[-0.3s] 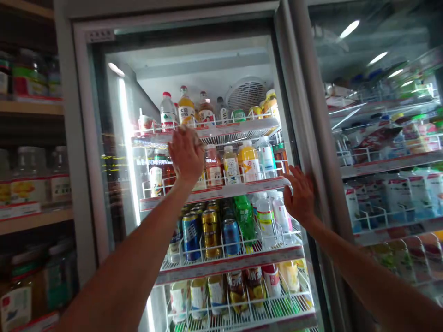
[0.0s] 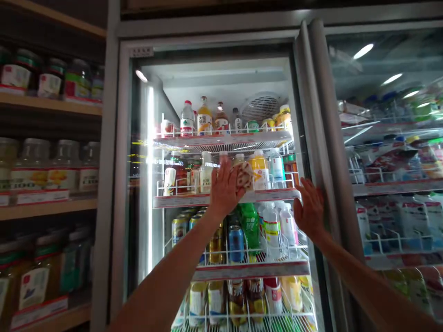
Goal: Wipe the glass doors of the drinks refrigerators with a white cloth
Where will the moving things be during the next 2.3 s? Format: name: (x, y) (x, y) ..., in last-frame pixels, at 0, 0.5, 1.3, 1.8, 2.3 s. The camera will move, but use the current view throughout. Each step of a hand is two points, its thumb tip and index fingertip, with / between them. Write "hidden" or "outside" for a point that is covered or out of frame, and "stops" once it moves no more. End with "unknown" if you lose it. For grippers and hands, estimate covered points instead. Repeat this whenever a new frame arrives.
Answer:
crumpled white cloth: (242, 174) (227, 173) (276, 154) (296, 162) hidden
left hand: (246, 191)/(242, 168) (202, 182)/(199, 164) (196, 184)/(189, 165) (197, 187)/(189, 169) (198, 206)/(191, 188)
right hand: (297, 201)/(295, 187) (216, 185)/(216, 169) (270, 165)/(272, 145) (280, 173)/(282, 155) unknown

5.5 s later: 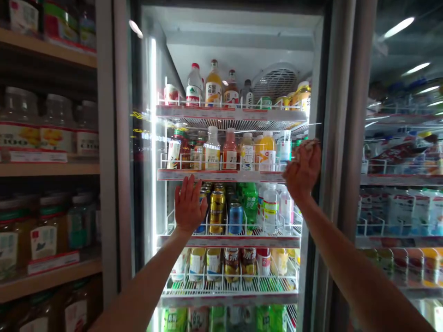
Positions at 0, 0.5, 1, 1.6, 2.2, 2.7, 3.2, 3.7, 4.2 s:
crumpled white cloth: hidden hidden (307, 135) (296, 134) (303, 165) (300, 167) (294, 144) (288, 122) (295, 121)

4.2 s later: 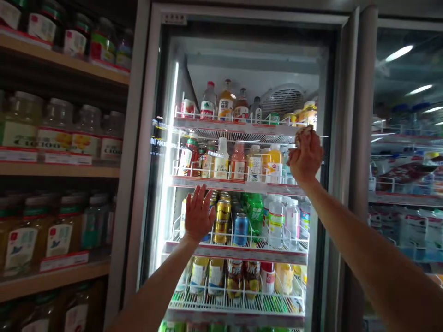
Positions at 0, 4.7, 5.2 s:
crumpled white cloth: (303, 138) (215, 153) (236, 159)
left hand: (213, 207)/(212, 190) (230, 171)/(227, 161) (240, 166)/(232, 159)

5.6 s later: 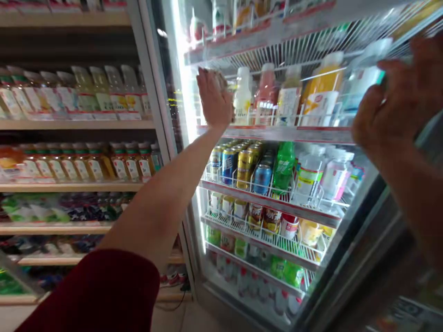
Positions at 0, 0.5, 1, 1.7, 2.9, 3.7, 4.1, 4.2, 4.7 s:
crumpled white cloth: (218, 83) (198, 75) (209, 40) (193, 18) (193, 39) (314, 69) (221, 41) (292, 47) (215, 54)
left hand: (230, 90)/(223, 68) (214, 71)/(208, 57) (224, 53)/(225, 32) (219, 28)/(219, 0) (214, 50)/(210, 26) (286, 93)/(307, 74) (233, 63)/(235, 36) (280, 78)/(298, 52) (228, 71)/(227, 49)

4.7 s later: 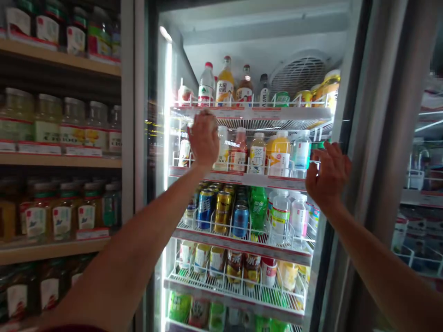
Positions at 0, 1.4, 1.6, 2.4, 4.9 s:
crumpled white cloth: (207, 122) (247, 167) (246, 169) (239, 178) (249, 178)
left hand: (217, 135)/(217, 120) (237, 180)/(246, 168) unknown
right hand: (312, 164)/(312, 151) (311, 166)/(312, 151) (311, 166)/(311, 152) (310, 167)/(311, 153) (266, 195)/(261, 178)

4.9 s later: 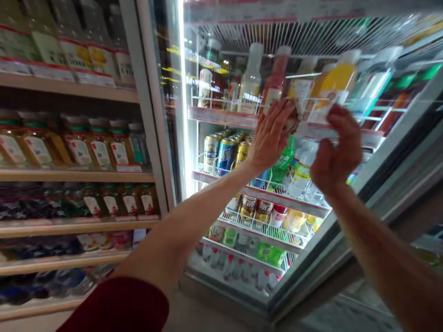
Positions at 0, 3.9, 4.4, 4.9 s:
crumpled white cloth: (290, 115) hidden hidden (419, 65)
left hand: (282, 131)/(289, 110) (220, 172)/(223, 155) (223, 173)/(222, 156) (225, 172)/(218, 154)

